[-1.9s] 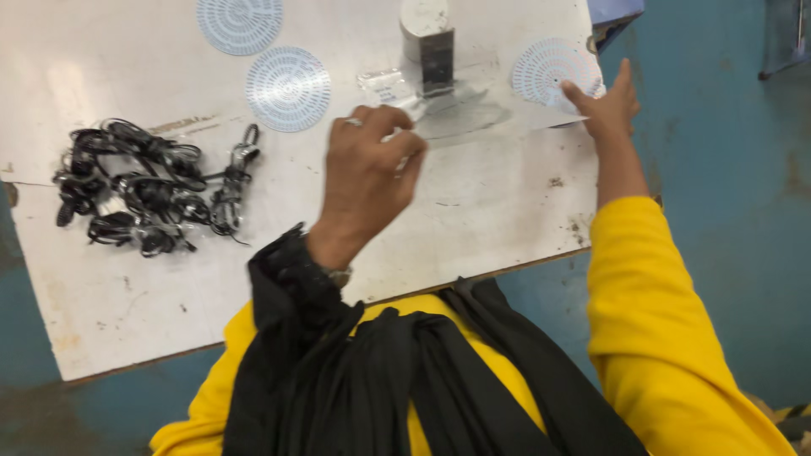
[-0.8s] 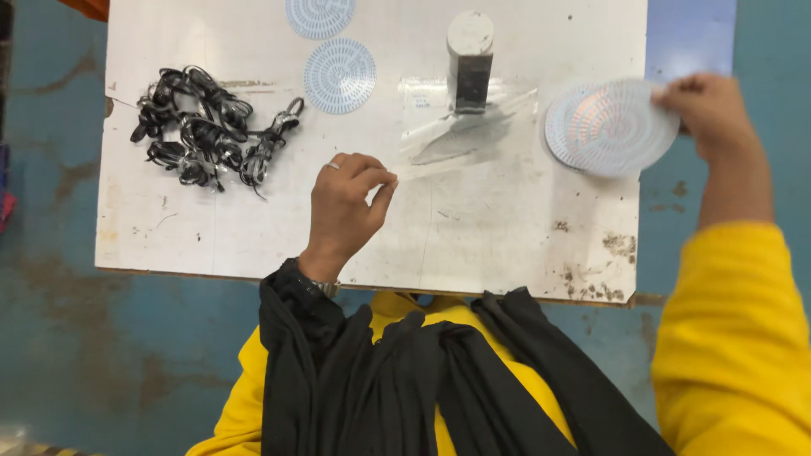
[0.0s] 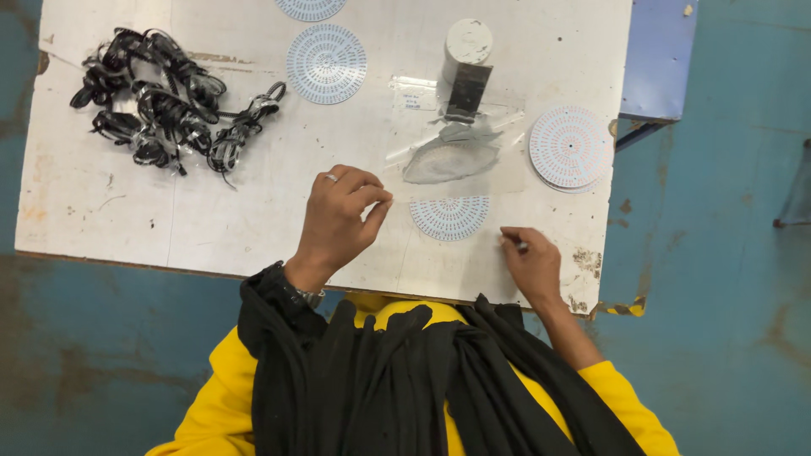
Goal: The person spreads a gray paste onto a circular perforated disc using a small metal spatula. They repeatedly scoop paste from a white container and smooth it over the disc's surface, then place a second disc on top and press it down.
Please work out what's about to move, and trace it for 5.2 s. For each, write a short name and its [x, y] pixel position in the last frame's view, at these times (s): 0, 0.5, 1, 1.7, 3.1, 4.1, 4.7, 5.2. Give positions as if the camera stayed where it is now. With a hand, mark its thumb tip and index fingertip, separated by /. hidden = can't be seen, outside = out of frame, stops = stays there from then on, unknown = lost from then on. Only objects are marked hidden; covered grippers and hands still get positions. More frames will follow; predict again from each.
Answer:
clear plastic stencil sheet with gray paste ring: [452, 160] [455, 187] [461, 193] stops
left hand: [385, 204]/[385, 203] [405, 266]/[417, 248] [419, 274]/[427, 250] [321, 297]/[311, 269] [427, 286]/[432, 268] stops
right hand: [502, 240]/[506, 226] [469, 237]/[480, 226] [469, 244]/[485, 217] [471, 241]/[484, 222] [483, 255]/[494, 214] [505, 233]/[521, 194] [484, 239]/[494, 211] [492, 236]/[496, 209]

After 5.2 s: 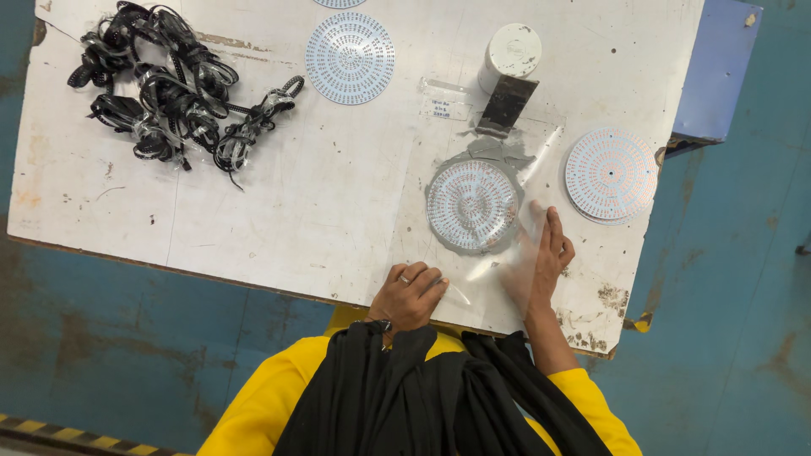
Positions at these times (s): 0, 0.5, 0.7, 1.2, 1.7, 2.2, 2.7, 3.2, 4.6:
right hand: [508, 250]/[516, 223] [502, 249]/[515, 224] [506, 250]/[521, 219] [524, 241]/[525, 217] [521, 242]/[521, 218] [522, 243]/[539, 210] [526, 243]/[540, 212] [517, 246]/[536, 211] [519, 239]/[538, 206]

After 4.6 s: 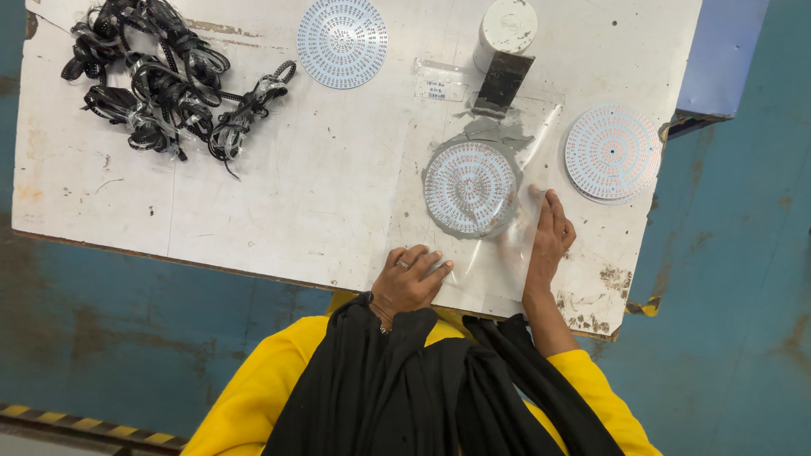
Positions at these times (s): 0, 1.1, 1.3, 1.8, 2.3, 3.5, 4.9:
right hand: [522, 224]/[540, 190] [515, 226]/[535, 194] [512, 227]/[517, 200] [503, 230]/[510, 205] [501, 231]/[512, 205] [500, 233]/[512, 207] [516, 233]/[529, 198]

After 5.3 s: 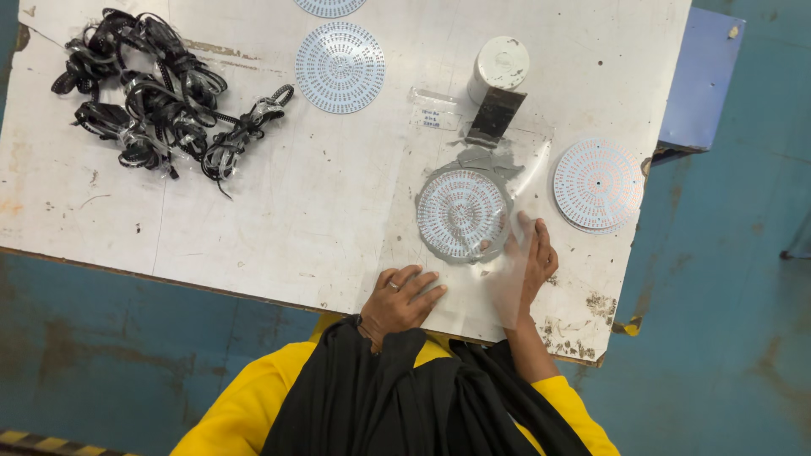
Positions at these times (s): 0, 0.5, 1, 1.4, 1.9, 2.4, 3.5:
right hand: [487, 252]/[508, 225] [499, 257]/[508, 232] [505, 256]/[508, 230] [508, 253]/[509, 229] [505, 248]/[516, 221] [493, 243]/[510, 225] [493, 244]/[508, 225]

